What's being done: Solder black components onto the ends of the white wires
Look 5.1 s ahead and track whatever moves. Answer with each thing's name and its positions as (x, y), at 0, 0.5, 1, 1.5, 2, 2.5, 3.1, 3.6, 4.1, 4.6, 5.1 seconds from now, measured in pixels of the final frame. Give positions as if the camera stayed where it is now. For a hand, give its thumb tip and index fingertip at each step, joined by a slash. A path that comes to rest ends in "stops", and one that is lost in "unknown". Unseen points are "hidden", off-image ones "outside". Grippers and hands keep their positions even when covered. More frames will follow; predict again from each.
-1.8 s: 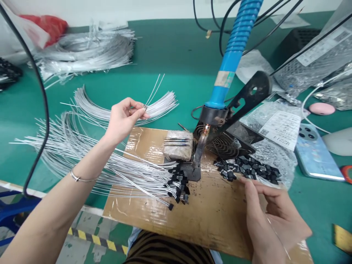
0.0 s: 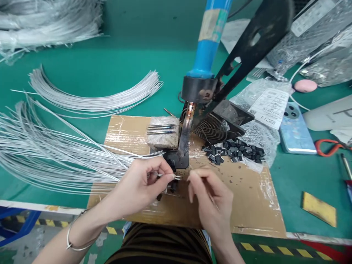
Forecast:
thin solder wire: (208, 192) (210, 204) (210, 202) (211, 198) (211, 199) (212, 201) (212, 203) (210, 202) (208, 200) (209, 199) (214, 196)
right hand: (192, 174)/(189, 188) (182, 177)/(174, 176) (180, 178)/(175, 179) (180, 179)/(177, 184) (181, 177)/(176, 180) (182, 175)/(176, 179) (182, 175)/(176, 179) (180, 175)/(175, 174) (178, 175)/(174, 175) (180, 175)/(177, 177) (181, 178)/(178, 185)

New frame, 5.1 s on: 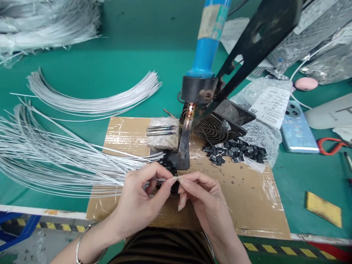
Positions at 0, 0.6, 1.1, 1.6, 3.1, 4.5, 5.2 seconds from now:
pair of white wires: (160, 180) (160, 178) (160, 178) (160, 179) (157, 175) (160, 175) (159, 169)
thin solder wire: (216, 198) (215, 200) (212, 205) (211, 205) (238, 196) (209, 197) (212, 201)
left hand: (171, 178)/(172, 187) (171, 177)/(173, 186) (171, 176)/(171, 186) (171, 177)/(172, 186) (167, 175)/(168, 180) (174, 175)/(173, 180) (174, 168)/(173, 175)
right hand: (181, 180)/(179, 187) (182, 178)/(178, 183) (182, 179)/(177, 181) (183, 177)/(178, 184) (205, 175)/(207, 170) (205, 181)/(203, 159) (200, 180)/(197, 182)

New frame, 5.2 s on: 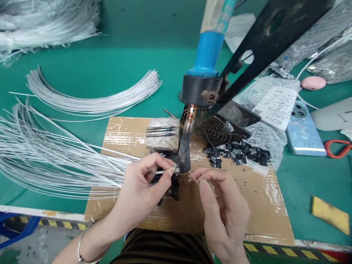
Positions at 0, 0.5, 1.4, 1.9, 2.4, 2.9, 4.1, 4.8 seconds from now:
thin solder wire: (213, 207) (213, 212) (215, 210) (215, 210) (215, 211) (214, 214) (211, 218) (211, 217)
right hand: (200, 184)/(197, 186) (196, 184)/(199, 196) (190, 181)/(197, 194) (190, 181)/(196, 195) (191, 181)/(196, 194) (191, 182)/(194, 193) (188, 184)/(191, 193) (188, 182)/(189, 192)

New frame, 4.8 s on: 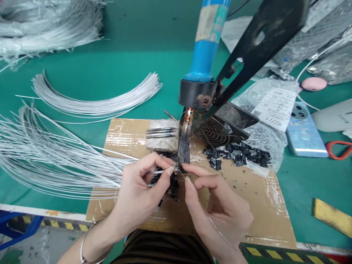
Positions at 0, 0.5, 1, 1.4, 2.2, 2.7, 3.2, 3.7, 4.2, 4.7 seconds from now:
thin solder wire: (210, 218) (210, 217) (207, 220) (206, 219) (204, 219) (204, 218) (204, 217) stops

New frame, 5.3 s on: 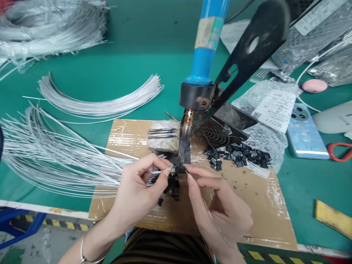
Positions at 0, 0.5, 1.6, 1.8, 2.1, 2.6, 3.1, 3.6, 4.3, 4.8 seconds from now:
pair of white wires: hidden hidden (128, 106) (123, 101) (108, 128) (134, 185) (137, 177) (138, 184) (140, 188) (159, 189)
thin solder wire: (210, 216) (245, 192) (276, 213) (281, 216) (283, 220) (213, 216) (209, 214) (205, 212) (208, 212) (203, 212)
left hand: (169, 172)/(170, 178) (163, 168)/(163, 175) (133, 106)/(131, 110) (126, 103)/(123, 106) (108, 133)/(106, 136) (130, 182)/(126, 191) (133, 175)/(129, 184) (135, 181)/(129, 194) (137, 182)/(130, 196) (172, 189)/(172, 199)
right hand: (190, 181)/(191, 188) (270, 189)/(240, 175) (266, 180)/(247, 179) (265, 181)/(245, 180) (262, 182)/(247, 183) (180, 195)/(183, 208) (179, 193)/(181, 205) (177, 198)/(180, 207) (180, 199)/(185, 215) (177, 192)/(177, 208)

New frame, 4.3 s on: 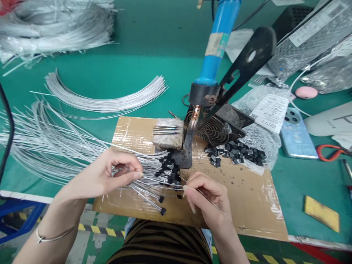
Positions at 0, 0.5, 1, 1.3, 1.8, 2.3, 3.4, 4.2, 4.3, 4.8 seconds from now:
pair of white wires: (146, 178) (163, 180) (160, 169) (160, 168) (161, 174) (161, 172) (163, 173) stops
thin solder wire: (209, 200) (204, 201) (213, 178) (205, 180) (203, 194) (212, 197) (209, 195) (210, 192) (210, 192) (213, 194)
left hand: (144, 173)/(137, 185) (175, 181)/(176, 190) (174, 171)/(171, 177) (174, 167)/(171, 175) (177, 175)/(173, 180) (177, 174)/(172, 178) (175, 173)/(171, 181) stops
right hand: (183, 188)/(188, 204) (180, 183)/(180, 198) (232, 173)/(212, 190) (215, 173)/(192, 182) (183, 175)/(181, 189) (198, 173)/(189, 183) (185, 175)/(181, 179) (185, 175)/(181, 180) (184, 174)/(180, 179) (186, 171)/(180, 174)

